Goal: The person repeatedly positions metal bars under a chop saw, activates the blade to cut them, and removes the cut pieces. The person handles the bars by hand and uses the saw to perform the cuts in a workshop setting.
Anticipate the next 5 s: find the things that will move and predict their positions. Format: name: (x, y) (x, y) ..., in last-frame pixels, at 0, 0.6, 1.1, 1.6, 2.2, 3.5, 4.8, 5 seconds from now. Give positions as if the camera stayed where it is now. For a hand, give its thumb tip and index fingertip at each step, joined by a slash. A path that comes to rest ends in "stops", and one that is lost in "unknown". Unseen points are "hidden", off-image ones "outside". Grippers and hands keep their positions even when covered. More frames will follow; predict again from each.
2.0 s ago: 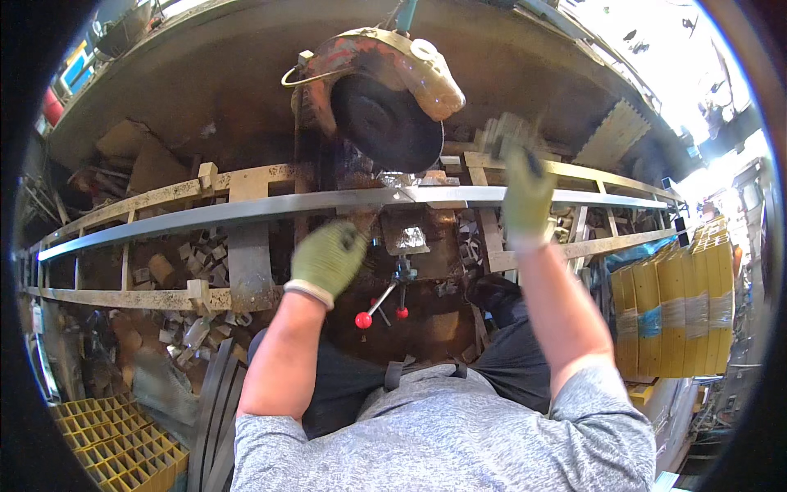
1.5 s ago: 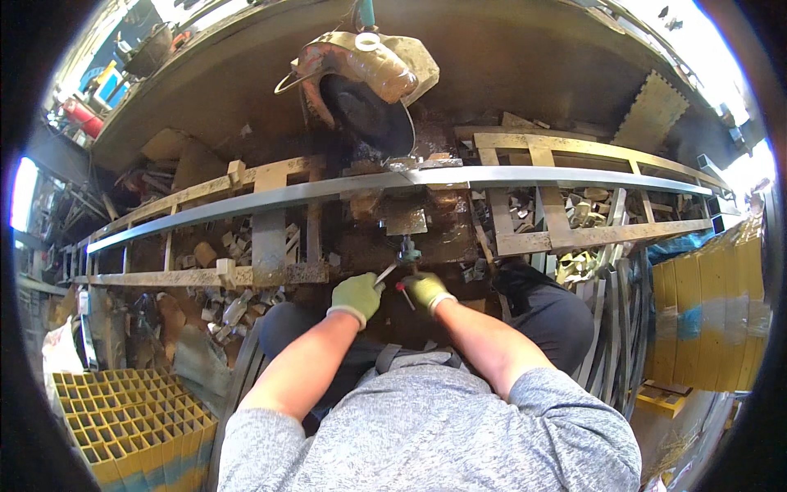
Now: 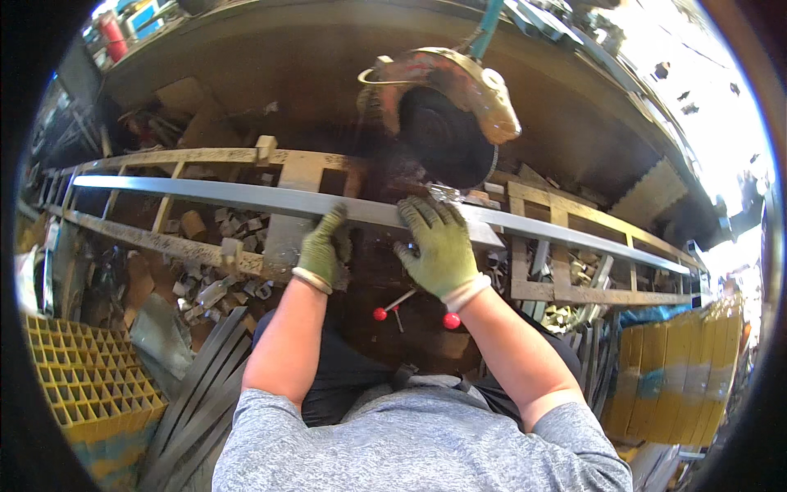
grey square metal tube: (280, 199) (294, 224) (243, 288) (179, 413) (183, 444) (192, 399) hidden hidden
grey square metal tube: (578, 239) (578, 239) (578, 239) (578, 239) (578, 239) (578, 239) (602, 242) (606, 259)
left hand: (340, 204)/(343, 212) (207, 204)/(225, 198) (103, 377)/(104, 305) (185, 473)/(159, 415) (175, 439)/(175, 431) (190, 378)/(194, 372) (345, 291)/(346, 268) (386, 319)/(388, 291)
right hand: (408, 241)/(407, 204) (431, 258)/(430, 221) (405, 280)/(410, 236) (405, 272)/(393, 235) (304, 315)/(263, 298) (226, 387)/(202, 375) (559, 223)/(549, 228) (603, 254)/(591, 251)

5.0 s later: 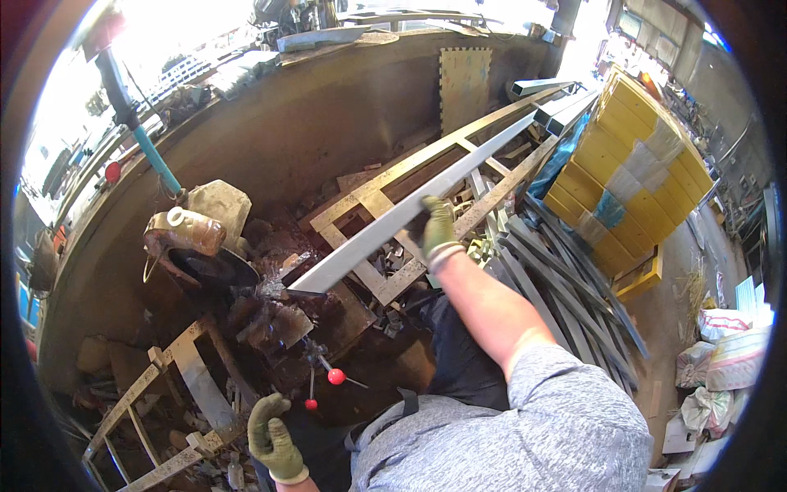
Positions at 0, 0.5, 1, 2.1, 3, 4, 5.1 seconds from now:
grey square metal tube: (418, 203) (561, 256) (572, 289) (545, 285) (514, 329) hidden hidden
left hand: (276, 420)/(266, 400) (308, 415)/(299, 394) (319, 405)/(314, 384) (336, 395)/(333, 380) (336, 379)/(335, 362) (439, 274)/(430, 240) (440, 275)/(437, 242)
right hand: (422, 197)/(416, 202) (556, 253)/(550, 261) (550, 401)/(558, 390) (531, 347)/(542, 339) (549, 437)/(555, 428) (496, 157)/(505, 152) (535, 108)/(538, 109)

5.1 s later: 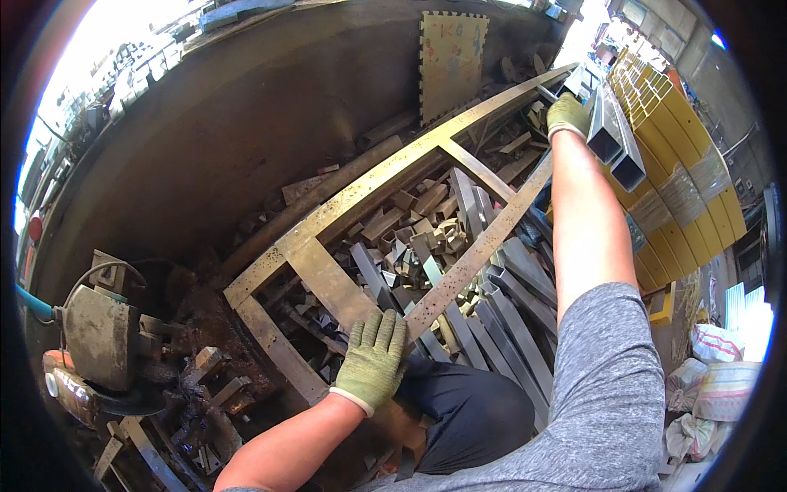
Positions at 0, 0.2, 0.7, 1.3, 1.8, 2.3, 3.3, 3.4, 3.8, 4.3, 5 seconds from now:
long silver square metal tube: (575, 81) (579, 88) (533, 95) (526, 115) (539, 129) (525, 163) (381, 272) (369, 271) (335, 264) (336, 266) (352, 253)
left hand: (404, 364)/(401, 322) (403, 363)/(401, 321) (403, 361)/(401, 318) (385, 326)/(370, 296) (506, 205)/(480, 182) (461, 263)/(446, 236) (260, 433)/(232, 406) (276, 426)/(250, 398) (248, 397)/(226, 365) (244, 389)/(226, 365) (262, 438)/(236, 413)
right hand: (556, 103)/(560, 103) (561, 115)/(563, 115) (480, 143)/(482, 148) (445, 191)/(457, 193) (465, 228)/(474, 232) (504, 238)/(496, 238) (355, 322)/(332, 289) (344, 320)/(323, 289) (310, 311)/(287, 284) (307, 318)/(286, 291) (288, 329)/(262, 321)

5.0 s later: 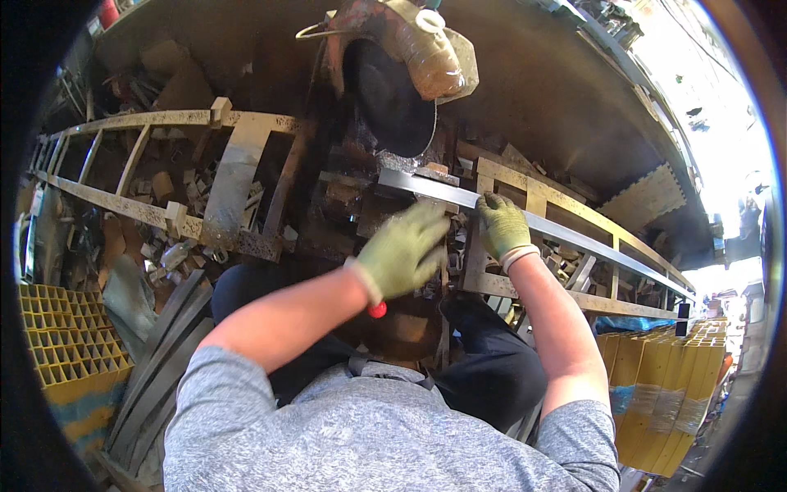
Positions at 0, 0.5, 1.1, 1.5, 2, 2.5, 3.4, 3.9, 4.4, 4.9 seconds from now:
chop saw head with blue lever: (400, 64) (400, 64) (400, 64) (400, 64) (400, 64) (400, 64) (410, 64) (413, 69) (420, 87) (409, 93)
vise handle with red knobs: (378, 307) (387, 279) (359, 274) (354, 272) (354, 271) (364, 273) (360, 274) (345, 289) (354, 272) (356, 268)
left hand: (442, 255)/(444, 223) (377, 315)/(375, 313) (347, 271)/(347, 278) (359, 289)/(363, 263) (372, 304)/(373, 299) (360, 303)/(355, 285) (364, 312)/(373, 284) (364, 287)/(374, 263) (380, 332)/(395, 311) (380, 326)/(394, 311)
right hand: (492, 221)/(481, 198) (490, 223)/(481, 197) (482, 222)/(479, 194) (422, 275)/(427, 250) (315, 299)/(314, 282) (406, 292)/(405, 286) unknown

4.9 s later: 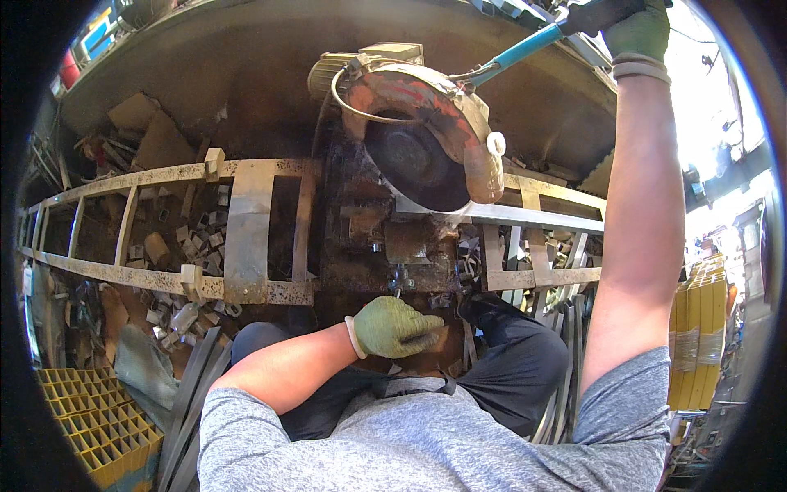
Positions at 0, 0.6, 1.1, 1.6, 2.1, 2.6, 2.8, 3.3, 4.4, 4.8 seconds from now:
chop saw head with blue lever: (416, 123) (421, 123) (417, 122) (417, 127) (423, 129) (431, 131) (431, 129) (433, 136) stops
right hand: outside outside/(641, 5) (653, 9)/outside outside unknown

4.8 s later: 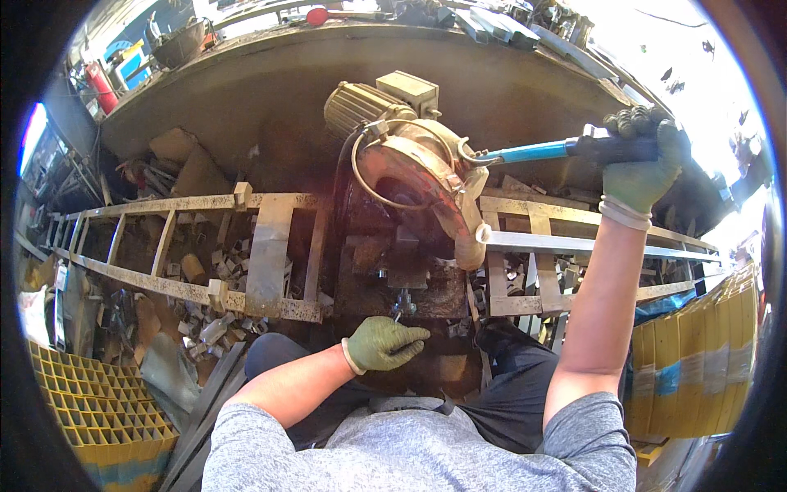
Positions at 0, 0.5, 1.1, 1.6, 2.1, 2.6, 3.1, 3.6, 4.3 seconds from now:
chop saw head with blue lever: (416, 172) (413, 177) (414, 175) (393, 132) stops
small metal tube offcut: hidden hidden (401, 249) (401, 249) (401, 249) (405, 252) (498, 204) hidden hidden
left hand: (420, 348)/(426, 337) (420, 346)/(426, 337) (426, 348)/(431, 337) (431, 349)/(437, 337) (430, 351)/(438, 337) (424, 345)/(432, 332) (417, 344)/(426, 330) (413, 342)/(388, 325) (372, 329)/(361, 327)
right hand: (670, 129)/(651, 116) (674, 131)/(659, 117) (680, 116)/(656, 98) outside (480, 18)/(484, 2) (408, 259)/(415, 237) (497, 222)/(504, 208) (400, 342)/(405, 328) (395, 339)/(397, 339)

